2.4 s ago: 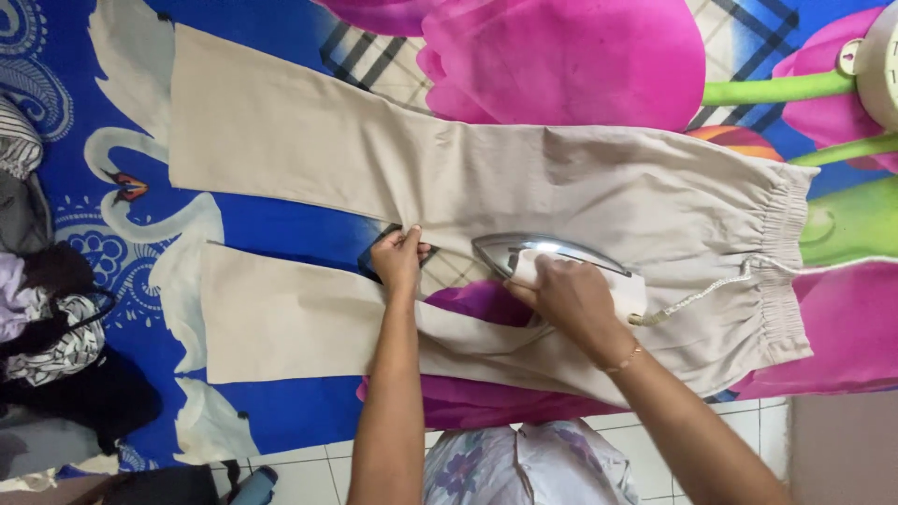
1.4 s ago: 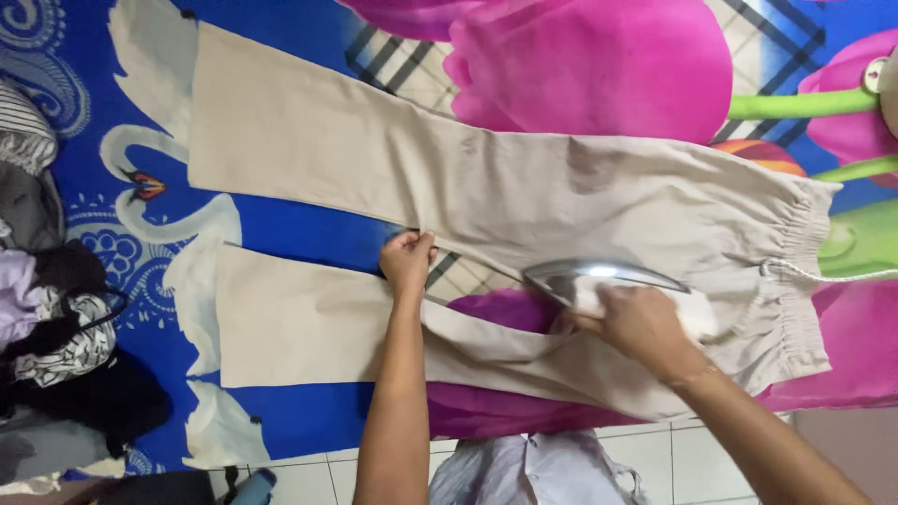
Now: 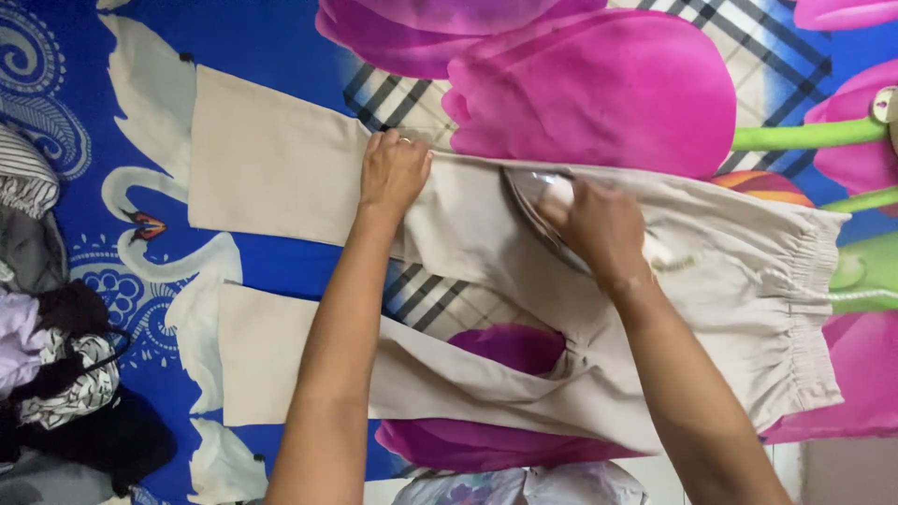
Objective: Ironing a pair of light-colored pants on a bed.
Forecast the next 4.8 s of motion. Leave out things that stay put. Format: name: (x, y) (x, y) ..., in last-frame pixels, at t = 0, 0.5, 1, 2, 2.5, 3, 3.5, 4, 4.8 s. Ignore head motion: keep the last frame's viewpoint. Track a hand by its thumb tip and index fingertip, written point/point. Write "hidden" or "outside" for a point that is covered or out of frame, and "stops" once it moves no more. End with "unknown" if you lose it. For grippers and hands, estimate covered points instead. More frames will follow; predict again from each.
white and chrome clothes iron: (578, 220) (549, 209) (526, 217) (553, 237) (549, 267) (633, 264) (676, 225) (637, 204) (589, 253)
light beige pants: (568, 288) (564, 287) (559, 286) (562, 286) (560, 283) (559, 281) (546, 286) (539, 285) (522, 290)
left hand: (431, 157)/(420, 154) (413, 145)/(392, 152) (387, 143)/(360, 159) (436, 264)/(436, 262) (428, 264)/(424, 269) (412, 273)/(415, 272) (500, 200)/(498, 155) (477, 164)/(457, 158) (432, 147)/(411, 144)
right hand: (542, 194)/(577, 201) (505, 190)/(545, 193) (470, 217)/(508, 209) (501, 229)/(541, 228) (503, 283)/(542, 265) (594, 258)/(628, 258) (635, 241)/(672, 222) (589, 227)/(620, 204) (542, 256)/(556, 258)

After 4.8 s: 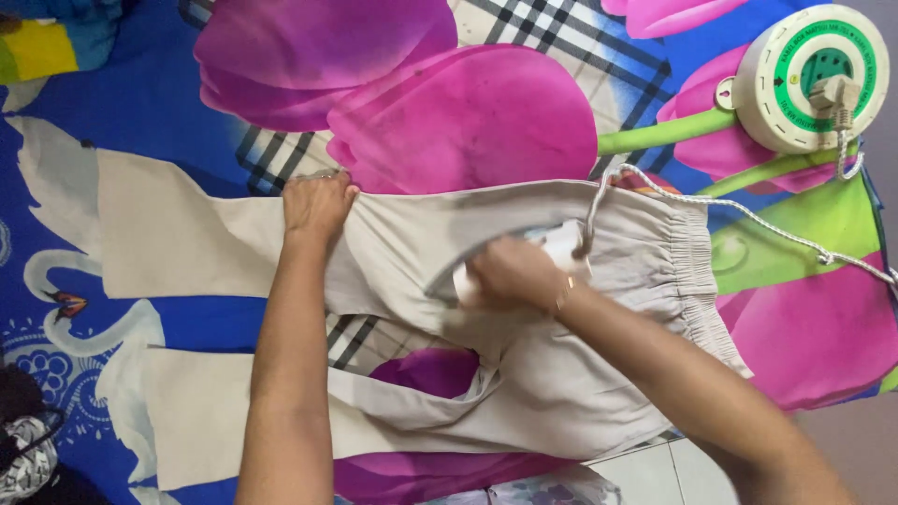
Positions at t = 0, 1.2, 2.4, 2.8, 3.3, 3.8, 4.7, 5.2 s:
white and chrome clothes iron: (516, 265) (604, 229) (751, 186) (708, 215) (678, 253) (663, 255) (682, 294) (712, 281)
light beige pants: (470, 309) (465, 291) (465, 291) (470, 301) (487, 300) (474, 299) (477, 301) (482, 302)
left hand: (357, 186)/(339, 186) (483, 248)/(460, 198) (541, 296)/(538, 272) (569, 320)/(570, 315) (545, 303)/(543, 299) (466, 188)/(457, 183) (460, 177)/(441, 178) (479, 187)/(479, 162)
right hand: (471, 275)/(488, 274) (561, 253)/(595, 233) (683, 205)/(725, 177) (644, 242)/(683, 221) (635, 287)/(661, 260) (619, 289)/(643, 265) (645, 330)/(654, 295) (651, 294)/(689, 276)

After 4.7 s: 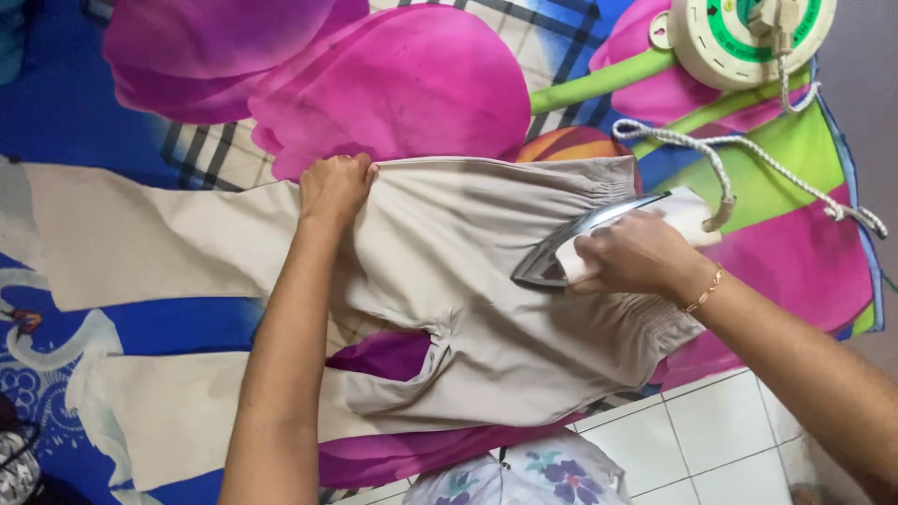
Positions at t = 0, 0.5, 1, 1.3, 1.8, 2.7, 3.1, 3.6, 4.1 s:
white and chrome clothes iron: (615, 243) (629, 225) (596, 240) (588, 248) (676, 298) (640, 298) (790, 208) (757, 172) (763, 149)
light beige pants: (421, 288) (422, 288) (423, 299) (416, 297) (422, 299) (387, 297) (388, 306) (397, 286) (397, 286)
left hand: (377, 166)/(361, 171) (397, 173)/(392, 147) (502, 152)/(499, 149) (490, 154)/(492, 144) (467, 178)/(452, 164) (340, 164)/(327, 167) (516, 237)/(515, 171) (517, 239)/(512, 183) (476, 195)/(444, 128)
right hand: (580, 288)/(589, 249) (567, 251)/(609, 223) (543, 276)/(576, 258) (534, 296)/(568, 266) (625, 306)/(667, 280) (578, 314)/(616, 297) (794, 243)/(830, 217) (796, 197)/(813, 194) (770, 209)/(845, 167)

